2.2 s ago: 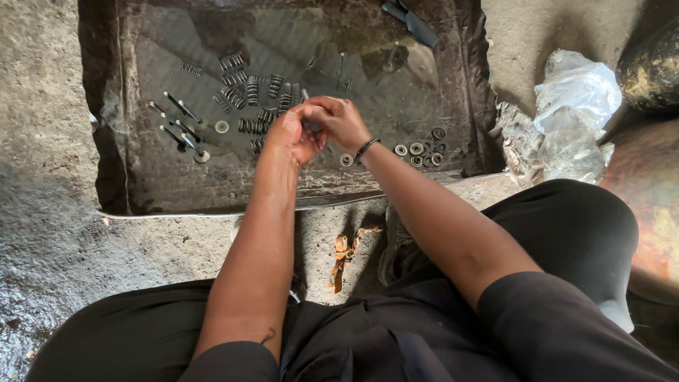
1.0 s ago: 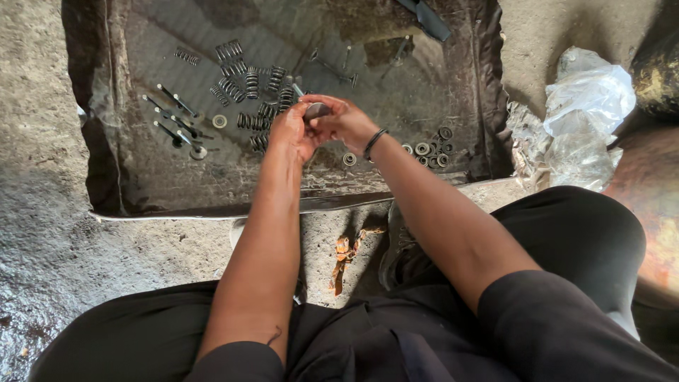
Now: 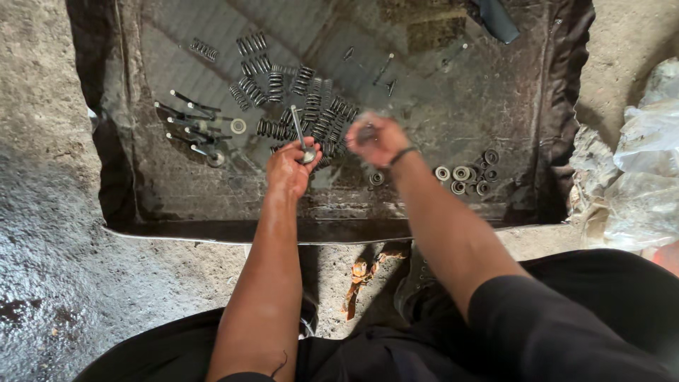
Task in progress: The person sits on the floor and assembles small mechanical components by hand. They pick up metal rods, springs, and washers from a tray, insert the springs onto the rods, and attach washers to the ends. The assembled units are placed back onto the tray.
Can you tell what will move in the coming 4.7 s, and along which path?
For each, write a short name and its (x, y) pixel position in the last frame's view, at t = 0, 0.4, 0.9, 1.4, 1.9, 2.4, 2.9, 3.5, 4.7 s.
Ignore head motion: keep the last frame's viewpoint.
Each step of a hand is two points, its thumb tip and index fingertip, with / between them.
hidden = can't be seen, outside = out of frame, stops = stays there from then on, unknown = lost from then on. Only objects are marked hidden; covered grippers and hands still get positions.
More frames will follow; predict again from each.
shiny silver engine valve: (300, 134) (301, 132) (311, 133) (310, 137) (303, 127) (301, 136) (298, 162) (294, 163) (302, 163)
left hand: (302, 153)/(308, 141) (299, 144)/(303, 145) (296, 132)/(308, 133) (298, 131)/(303, 147) (303, 147)/(305, 137) (302, 144)/(302, 146) (287, 139)/(299, 143) (256, 138)/(291, 156) (283, 137)/(306, 146)
right hand: (369, 111)/(365, 123) (348, 105)/(340, 106) (366, 111)/(359, 120) (404, 91)/(392, 89) (332, 124)/(326, 140) (430, 110)/(423, 112) (298, 120)/(291, 131) (373, 125)/(366, 139) (331, 109)/(324, 107)

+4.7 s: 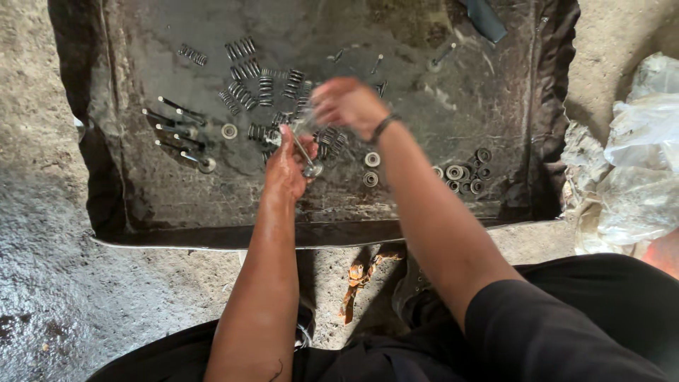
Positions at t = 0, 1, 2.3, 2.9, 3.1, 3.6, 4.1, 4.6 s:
shiny silver engine valve: (303, 153) (309, 141) (307, 183) (339, 202) (335, 199) (282, 156) (230, 154) (229, 147)
left hand: (283, 126)/(308, 135) (307, 141)/(301, 121) (300, 135)/(302, 139) (321, 165)/(319, 156) (331, 164)/(324, 157) (296, 143)/(295, 141) (237, 146)/(234, 143) (231, 143)/(228, 142)
right hand: (333, 97)/(325, 95) (409, 91)/(404, 92) (328, 157)/(324, 156) (376, 120)/(352, 144) (366, 127)/(348, 154) (332, 132)/(328, 143) (358, 142)/(361, 149) (361, 143)/(362, 149)

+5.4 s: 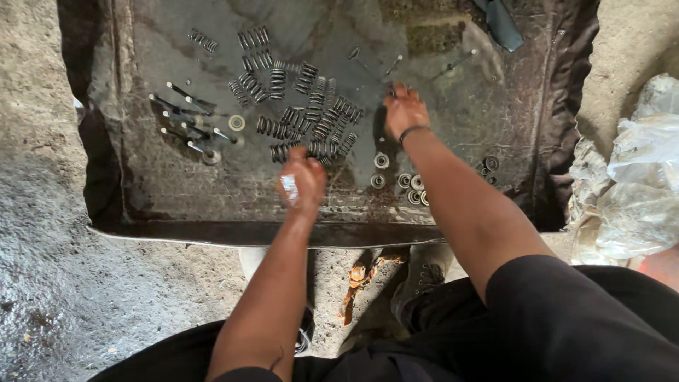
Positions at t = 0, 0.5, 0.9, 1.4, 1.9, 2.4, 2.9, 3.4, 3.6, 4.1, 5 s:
dark engine valve: (392, 91) (355, 130) (351, 134) (335, 136) (321, 128) (327, 118) (320, 114) (324, 117) (317, 128) (328, 122) (380, 132)
left hand: (303, 157)/(300, 150) (351, 139)/(345, 124) (337, 127)/(348, 120) (331, 122)/(334, 125) (326, 125)/(325, 124) (320, 126)/(318, 127) (314, 129)/(315, 121) (320, 135)/(317, 121) (315, 132)/(315, 131) (320, 133)/(322, 135) (363, 137)/(363, 137)
right hand: (391, 115)/(388, 104) (359, 123)/(360, 121) (371, 114)/(359, 124) (422, 110)/(413, 115) (363, 110)/(359, 120) (432, 96)/(429, 98) (342, 107)/(336, 119) (386, 112)/(379, 125) (341, 112)/(333, 122) (399, 116)/(394, 121) (392, 99)/(388, 106)

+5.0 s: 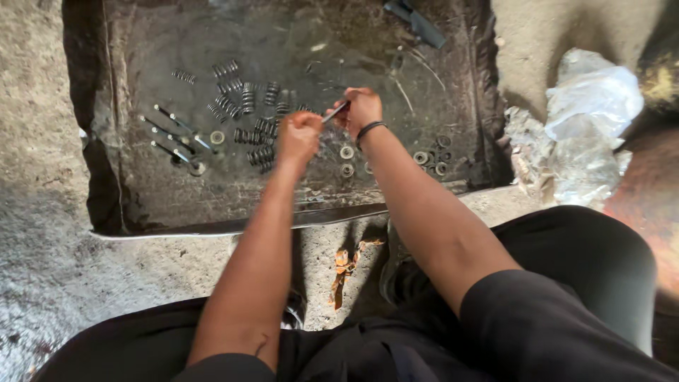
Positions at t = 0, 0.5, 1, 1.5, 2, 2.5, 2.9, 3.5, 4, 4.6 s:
dark engine valve: (333, 112) (299, 134) (314, 127) (326, 140) (310, 123) (306, 135) (275, 121) (297, 112) (312, 100) (322, 100)
left hand: (321, 120)/(322, 122) (283, 120)/(288, 122) (316, 104)/(298, 123) (302, 108)/(311, 99) (305, 114)/(310, 109) (302, 108)/(298, 121) (257, 103)/(268, 122) (280, 106)/(290, 126) (296, 105)/(306, 125) (315, 113)/(321, 122)
right hand: (343, 92)/(340, 97) (313, 137)/(324, 146) (312, 134)/(314, 130) (314, 123)/(311, 131) (307, 128)/(310, 135) (301, 129)/(301, 141) (290, 120)/(278, 121) (317, 93)/(298, 111) (338, 70)/(312, 86) (321, 80)/(330, 84)

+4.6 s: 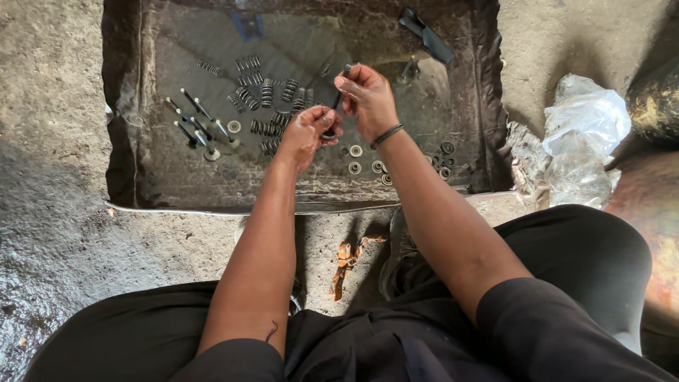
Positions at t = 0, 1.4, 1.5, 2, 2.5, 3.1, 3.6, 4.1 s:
dark engine valve: (338, 98) (337, 106) (332, 108) (327, 122) (331, 133) (328, 131) (352, 154) (308, 131)
left hand: (332, 110)/(336, 119) (319, 99)/(318, 108) (312, 100)/(311, 107) (321, 109)/(327, 108) (331, 124)/(338, 120) (328, 121)/(327, 127) (323, 116)/(337, 107) (292, 107)/(295, 108)
right hand: (339, 79)/(346, 83) (340, 97)/(348, 99) (339, 102)/(345, 103) (323, 134)/(324, 128) (331, 131)/(331, 141) (327, 133)/(333, 131) (334, 120)/(329, 138) (309, 142)/(319, 154)

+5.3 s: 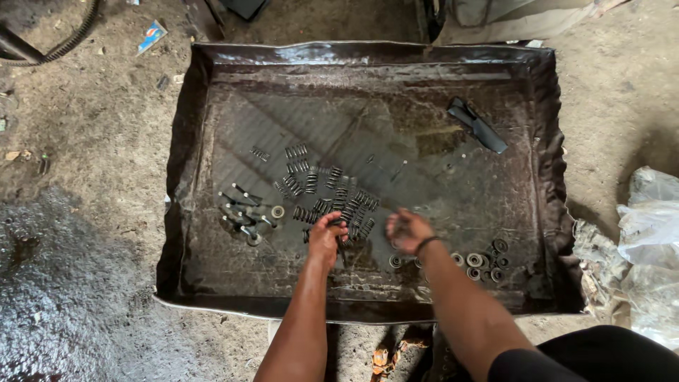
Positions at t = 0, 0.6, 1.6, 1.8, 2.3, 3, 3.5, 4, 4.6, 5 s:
dark engine valve: (339, 244) (341, 236) (334, 229) (337, 232) (350, 219) (372, 207) (370, 205) (391, 205) (393, 215) (383, 214)
left hand: (342, 227)/(339, 214) (346, 221)/(343, 217) (319, 207)/(326, 206) (325, 210)/(326, 204) (347, 206)/(348, 200) (372, 193)/(366, 184) (357, 194)/(355, 190) (377, 212)/(375, 203) (388, 224)/(384, 217) (377, 219)/(372, 213)
right hand: (397, 209)/(389, 213) (423, 194)/(416, 196) (436, 202)/(428, 207) (386, 198)/(380, 212) (350, 210)/(355, 212) (369, 213)/(377, 215) (394, 209)/(389, 213) (426, 191)/(403, 205) (417, 187)/(402, 211) (405, 196)/(389, 212)

